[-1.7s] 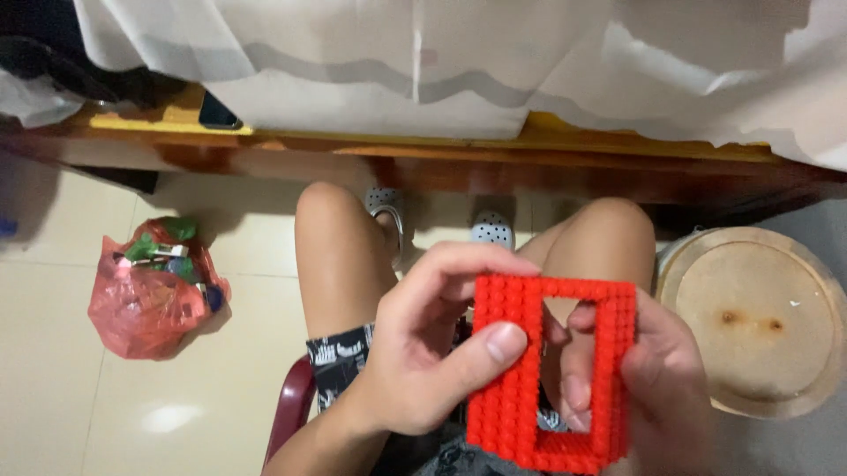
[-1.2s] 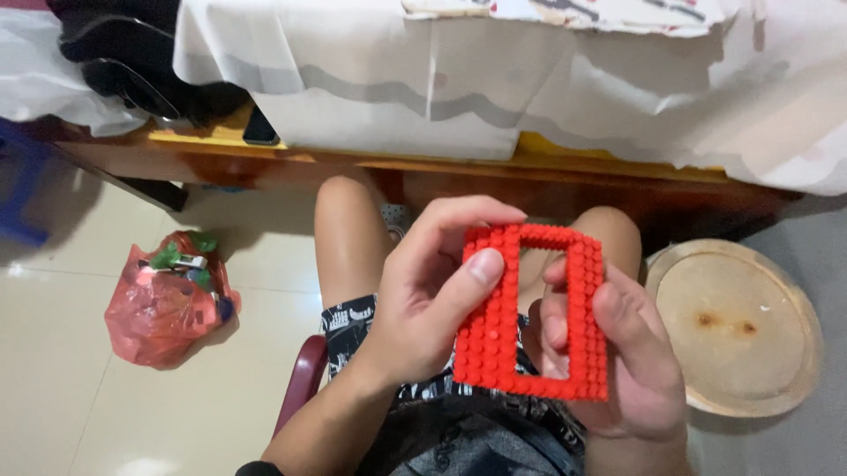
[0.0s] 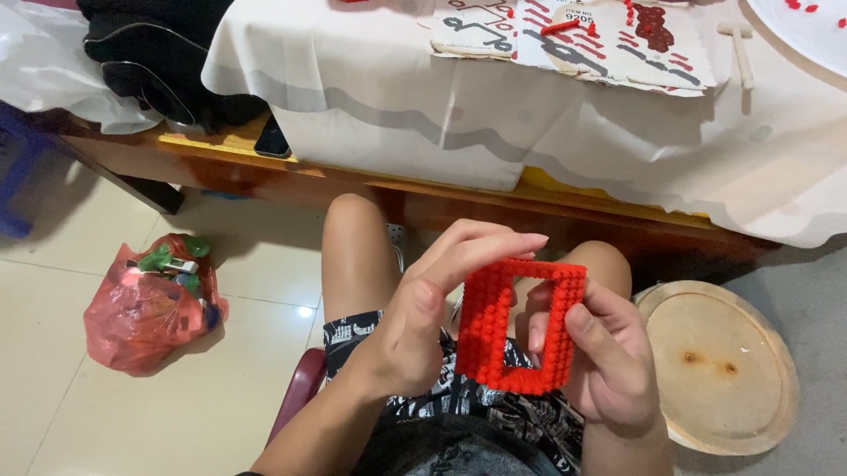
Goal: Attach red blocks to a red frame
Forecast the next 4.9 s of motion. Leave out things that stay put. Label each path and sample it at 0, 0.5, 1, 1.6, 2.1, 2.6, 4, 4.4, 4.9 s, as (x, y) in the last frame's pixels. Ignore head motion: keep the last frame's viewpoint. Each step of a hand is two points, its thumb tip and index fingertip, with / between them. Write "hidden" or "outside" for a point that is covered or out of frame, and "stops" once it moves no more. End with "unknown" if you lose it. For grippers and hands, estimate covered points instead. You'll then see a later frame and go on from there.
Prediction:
red block frame: (521, 325) (512, 318) (510, 253) (482, 19) outside (516, 15) (518, 28) (520, 26) (518, 32)
small red block: hidden hidden hidden (644, 11) (639, 20) (636, 24) (573, 15) (558, 28) (551, 16)
left hand: (415, 289)/(534, 242) (444, 295)/(529, 250) (503, 214)/(521, 205) outside outside outside (500, 6)/(532, 1) (508, 7)/(536, 1) (498, 3)/(534, 1)
right hand: (575, 310)/(535, 294) (565, 299)/(532, 284) (533, 242)/(507, 237) (693, 8)/(685, 4) (649, 27)/(648, 29) (654, 31)/(647, 30) (586, 32)/(587, 29) (563, 41)/(573, 30) (560, 28)/(568, 24)

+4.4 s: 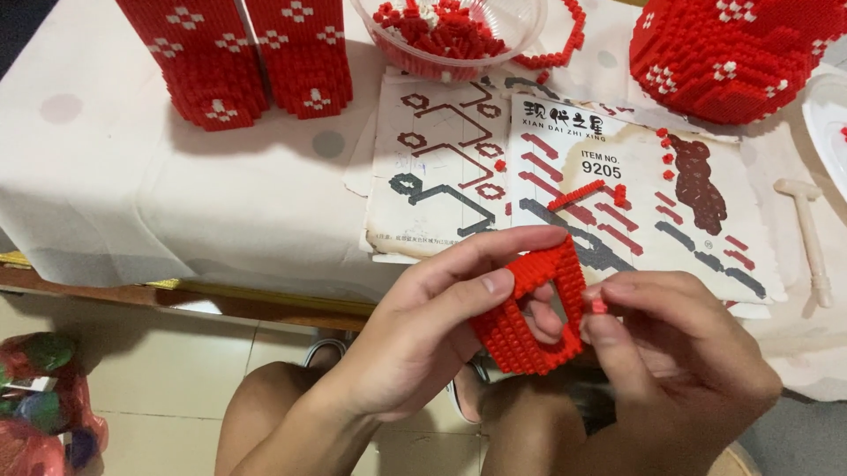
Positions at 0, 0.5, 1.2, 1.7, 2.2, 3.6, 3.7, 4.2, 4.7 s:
red block frame: (529, 307) (523, 314) (518, 350) (523, 367) (520, 372) (519, 313) (522, 310) (531, 306) (531, 300)
small red block: (598, 305) (586, 288) (600, 313) (606, 321) (601, 322) (563, 305) stops
left hand: (507, 279)/(556, 236) (487, 254)/(551, 233) (495, 261)/(566, 260) (503, 275)/(575, 281) (503, 278)/(576, 288) (500, 287)/(546, 248) (500, 288)/(548, 246) (496, 303)/(556, 255) (498, 311)/(557, 264)
right hand: (597, 301)/(616, 285) (596, 283)/(609, 280) (611, 296)/(618, 302) (617, 309)/(623, 311) (607, 304)/(620, 309) (576, 288)/(583, 296) (567, 290)/(575, 297) (571, 299)/(574, 312) (570, 297)/(574, 309)

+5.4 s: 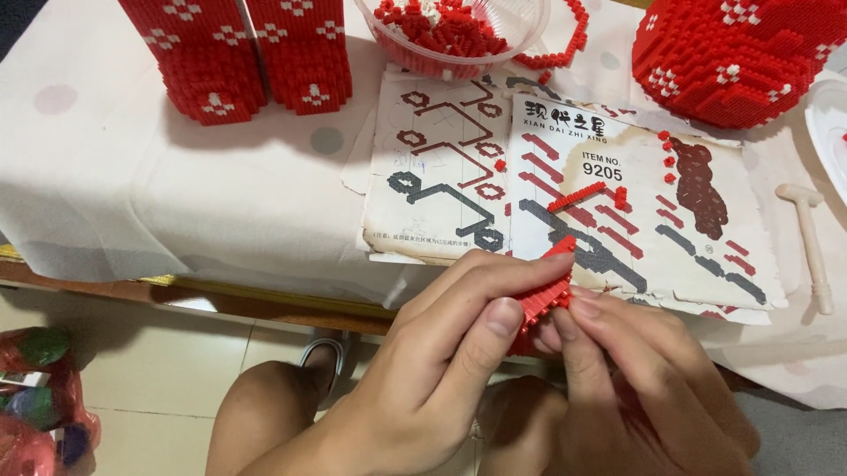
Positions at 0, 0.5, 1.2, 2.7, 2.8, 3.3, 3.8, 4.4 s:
red block frame: (540, 295) (539, 289) (510, 287) (526, 315) (529, 315) (531, 322) stops
small red block: (564, 300) (556, 297) (538, 282) (574, 314) (574, 318) (577, 331) (578, 331) (573, 320)
left hand: (503, 311)/(561, 260) (503, 312)/(557, 263) (524, 321)/(542, 257) (539, 350)/(547, 255) (538, 353)/(550, 258) (546, 376)/(557, 265) (551, 385)/(565, 277) (554, 373)/(565, 276)
right hand: (574, 295)/(576, 311) (570, 297)/(566, 304) (553, 291)/(547, 287) (577, 317)/(585, 331) (575, 318)/(585, 337) (577, 339)/(594, 350) (578, 336)/(596, 349) (574, 331)/(590, 340)

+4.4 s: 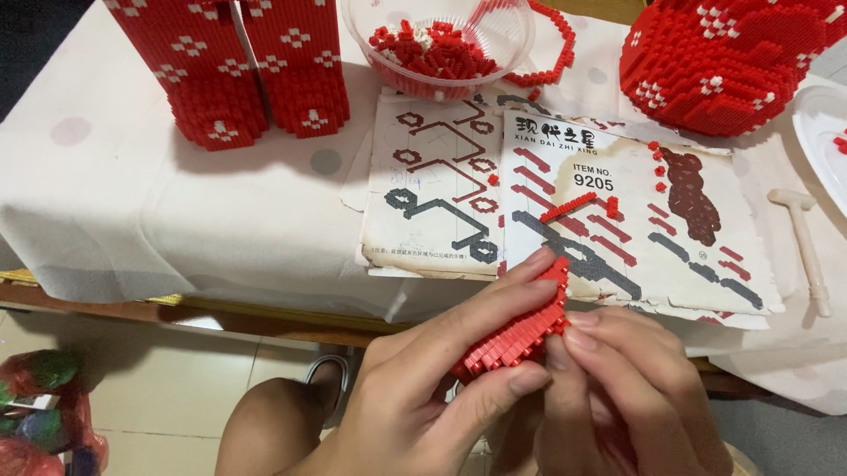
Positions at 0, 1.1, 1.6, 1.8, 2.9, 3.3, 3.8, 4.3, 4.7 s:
red block frame: (516, 328) (520, 327) (523, 336) (523, 342) (513, 348) stops
left hand: (536, 375)/(543, 282) (537, 373)/(546, 284) (525, 369)/(550, 307) (521, 382)/(543, 325) (517, 356)/(537, 306) (522, 357)/(546, 300) stops
right hand: (561, 336)/(576, 344) (561, 332)/(575, 334) (586, 346)/(606, 314) (589, 369)/(612, 305) (580, 348)/(585, 317) (564, 335)/(591, 311) (567, 333)/(586, 317) stops

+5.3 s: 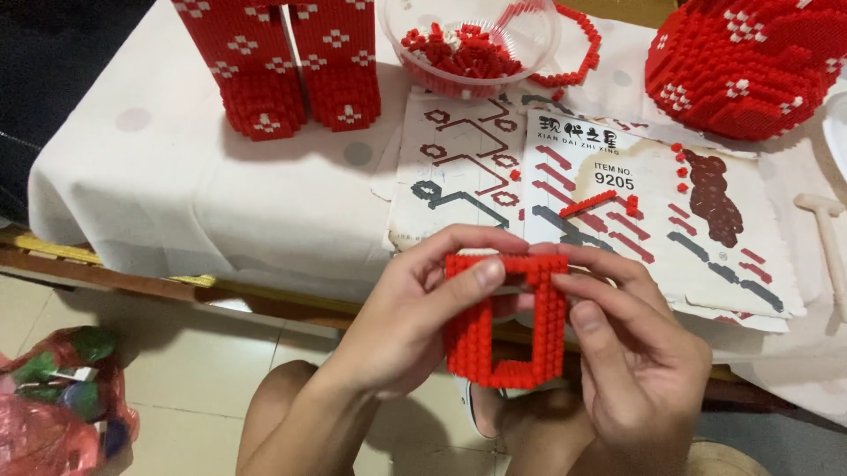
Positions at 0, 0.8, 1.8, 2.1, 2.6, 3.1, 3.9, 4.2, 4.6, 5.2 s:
red block frame: (506, 320) (522, 303) (553, 288) (555, 281) (558, 300) (553, 318) (520, 352) (494, 310) (433, 291) (410, 255)
left hand: (498, 267)/(522, 249) (488, 238)/(529, 233) (540, 324)/(543, 230) (520, 286)/(533, 217) (528, 302)/(529, 211) (513, 280)/(526, 241) (509, 326)/(517, 297) (487, 276)/(488, 247) (418, 249)/(440, 235) (388, 206)/(416, 199)
right hand: (583, 305)/(559, 277) (577, 285)/(580, 240) (607, 260)/(597, 221) (616, 269)/(627, 229) (619, 285)/(630, 247) (609, 297)/(617, 257) (567, 334)/(550, 296) (653, 304)/(630, 318) (752, 288)/(707, 300) (625, 118)/(596, 84)

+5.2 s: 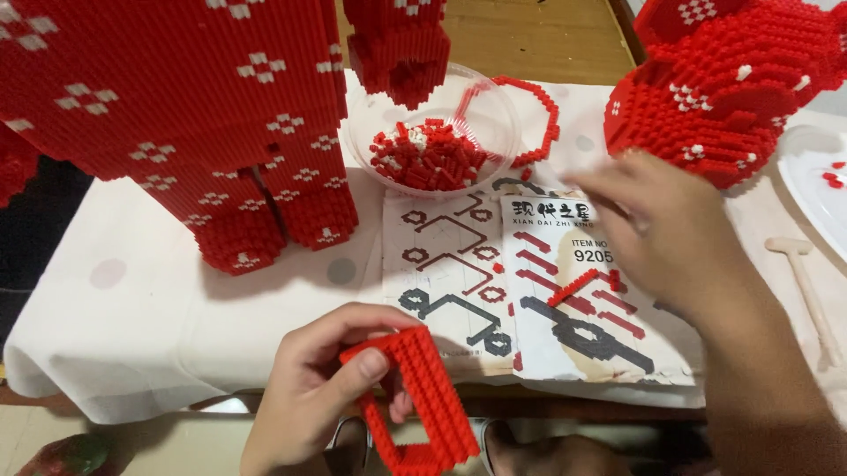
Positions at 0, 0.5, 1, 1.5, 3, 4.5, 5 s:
red block frame: (413, 401) (442, 381) (552, 391) stops
small red block: (525, 173) (546, 162) (717, 393) (618, 398) (562, 386) stops
left hand: (385, 357)/(410, 331) (404, 351)/(435, 307) (500, 358)/(519, 319) (516, 360)/(534, 320) (535, 379)/(540, 325) (541, 386)/(539, 331) (540, 383)/(538, 334)
right hand: (596, 204)/(564, 173) (554, 176)/(544, 167) (691, 411)/(742, 401) (614, 395)/(652, 383) (567, 367)/(580, 384) (568, 373)/(579, 390) (566, 375)/(576, 386)

